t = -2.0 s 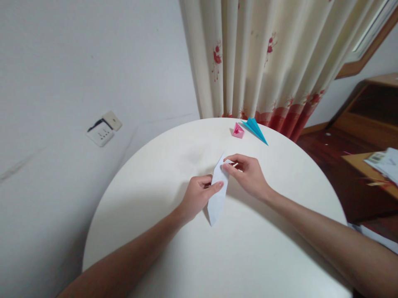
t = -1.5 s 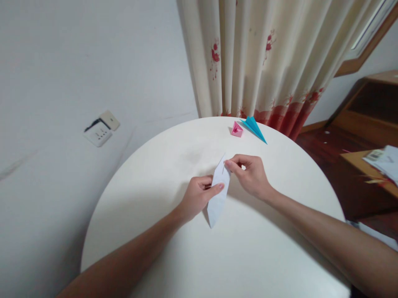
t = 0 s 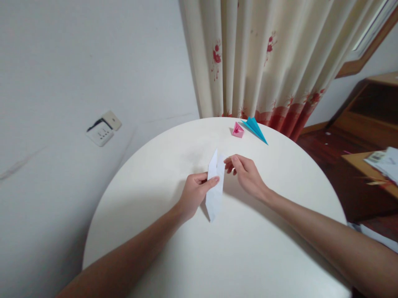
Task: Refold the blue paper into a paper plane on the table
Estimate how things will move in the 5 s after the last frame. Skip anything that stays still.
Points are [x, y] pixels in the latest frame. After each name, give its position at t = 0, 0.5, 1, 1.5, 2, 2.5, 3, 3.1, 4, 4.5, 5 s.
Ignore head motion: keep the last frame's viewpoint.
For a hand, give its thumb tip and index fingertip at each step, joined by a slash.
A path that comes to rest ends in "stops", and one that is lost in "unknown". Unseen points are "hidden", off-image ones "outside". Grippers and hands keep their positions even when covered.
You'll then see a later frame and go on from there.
white origami paper crane: [215, 185] [219, 181] [216, 175] [218, 174] [217, 174] [217, 177] [216, 177] [215, 177] [216, 176] [215, 173] [215, 182]
left hand: [221, 179]/[219, 185] [220, 177]/[215, 179] [212, 173]/[212, 172] [212, 179]/[217, 167] [214, 174]/[215, 167] [214, 172]/[213, 176] [212, 172]/[204, 170] [211, 170]/[205, 167] [212, 170]/[209, 170] [216, 174]/[216, 167] [215, 172]/[217, 177]
right hand: [231, 155]/[226, 167] [221, 168]/[231, 178] [222, 171]/[218, 170] [224, 171]/[217, 168] [222, 172]/[214, 167] [219, 170]/[221, 174] [219, 170]/[225, 166] [217, 174]/[219, 165] [220, 169]/[218, 170] [217, 173]/[214, 170] [217, 172]/[219, 178]

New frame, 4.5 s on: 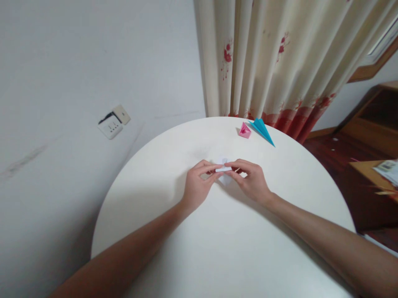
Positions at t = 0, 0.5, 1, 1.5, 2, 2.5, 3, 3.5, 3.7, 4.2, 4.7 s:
white origami paper crane: [223, 171] [223, 180] [224, 182] [223, 182] [222, 181] [227, 167] [218, 165] [220, 164] [220, 164] [222, 165] [224, 161]
left hand: [224, 172]/[223, 166] [223, 170]/[225, 175] [225, 170]/[226, 174] [224, 170]/[226, 173] [226, 172]/[227, 174] [218, 165]/[216, 157] [220, 168]/[212, 156] [222, 169]/[212, 161] [222, 169]/[212, 161] [223, 169]/[219, 169] [224, 172]/[222, 169]
right hand: [225, 171]/[222, 168] [226, 171]/[227, 177] [225, 171]/[228, 180] [226, 172]/[226, 178] [227, 173]/[227, 179] [233, 167]/[232, 169] [232, 173]/[224, 176] [227, 170]/[230, 167] [227, 170]/[230, 165] [226, 170]/[229, 171] [228, 170]/[229, 169]

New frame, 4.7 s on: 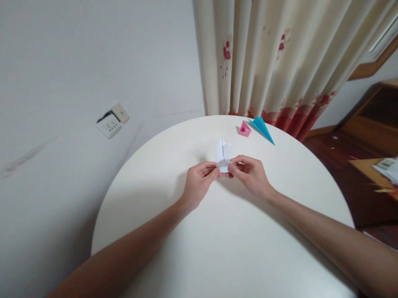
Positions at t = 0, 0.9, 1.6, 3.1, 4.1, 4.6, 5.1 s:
white origami paper crane: [223, 159] [221, 166] [223, 167] [216, 165] [221, 168] stops
left hand: [224, 170]/[221, 167] [222, 169]/[216, 168] [222, 169]/[213, 161] [226, 172]/[225, 170] [224, 170]/[220, 178] [227, 174]/[225, 177] [224, 171]/[221, 176]
right hand: [228, 167]/[229, 167] [227, 170]/[227, 169] [226, 170]/[233, 162] [226, 171]/[226, 172] [225, 170]/[228, 173] stops

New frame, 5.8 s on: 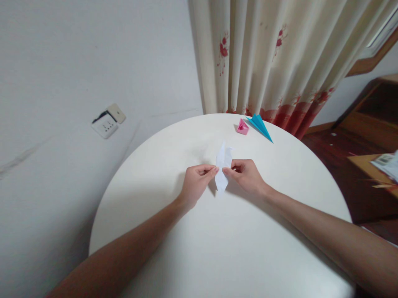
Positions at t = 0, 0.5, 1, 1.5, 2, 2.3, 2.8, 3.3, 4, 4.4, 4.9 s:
white origami paper crane: [223, 166] [221, 166] [225, 161] [228, 160] [230, 158] [231, 157] [230, 160] [228, 164] [226, 168] [227, 167] [223, 169]
left hand: [220, 168]/[220, 170] [221, 168]/[220, 173] [227, 173]/[226, 184] [231, 180]/[227, 180] [221, 171]/[222, 181] [218, 169]/[214, 182] [222, 172]/[223, 180] [221, 170]/[219, 184] [228, 174]/[228, 190] [230, 179]/[228, 191] [224, 169]/[223, 171]
right hand: [223, 169]/[227, 176] [221, 171]/[226, 179] [224, 164]/[231, 174] [227, 162]/[234, 172] [226, 163]/[228, 169] [226, 164]/[225, 166] [227, 164]/[225, 166] [224, 168]/[222, 170] [222, 169]/[226, 176] [222, 169]/[227, 175] [220, 170]/[228, 179]

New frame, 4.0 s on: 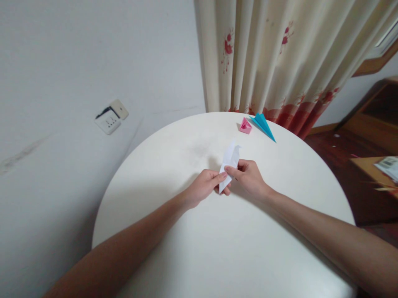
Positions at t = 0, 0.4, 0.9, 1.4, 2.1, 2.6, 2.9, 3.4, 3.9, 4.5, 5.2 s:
white origami paper crane: [229, 166] [229, 165] [225, 168] [223, 168] [225, 173] [226, 178] [224, 175] [229, 164] [222, 166] stops
left hand: [230, 173]/[229, 189] [232, 178]/[230, 190] [226, 168]/[225, 170] [221, 166]/[222, 173] [226, 169]/[219, 166] [229, 174]/[225, 173] [223, 165]/[221, 169] [220, 172]/[221, 164] [217, 166]/[219, 165] [222, 167]/[221, 169] [223, 168]/[213, 152]
right hand: [224, 167]/[228, 175] [225, 167]/[229, 174] [222, 169]/[230, 178] [225, 170]/[232, 180] [228, 164]/[221, 162] [227, 184]/[225, 177] [228, 174]/[226, 169] [229, 166]/[229, 164] [229, 163]/[226, 157] [227, 167]/[230, 169] [226, 166]/[228, 169]

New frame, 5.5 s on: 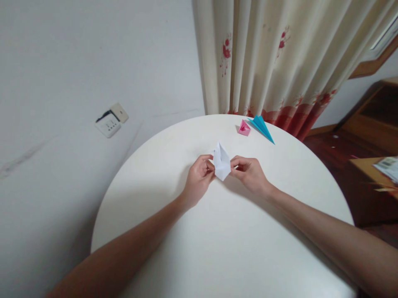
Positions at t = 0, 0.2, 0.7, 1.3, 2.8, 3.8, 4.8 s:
white origami paper crane: [221, 163] [222, 167] [223, 169] [221, 168] [222, 168] [223, 167] [230, 130]
left hand: [224, 171]/[215, 161] [224, 170]/[220, 170] [224, 172]/[223, 169] [224, 172]/[221, 167] [219, 169]/[219, 169] [220, 169]/[218, 173] [228, 129]/[227, 132]
right hand: [224, 170]/[228, 172] [225, 169]/[228, 173] [226, 167]/[226, 171] [226, 167]/[226, 172] [229, 169]/[229, 170] [227, 165]/[230, 169] [260, 142]/[254, 139]

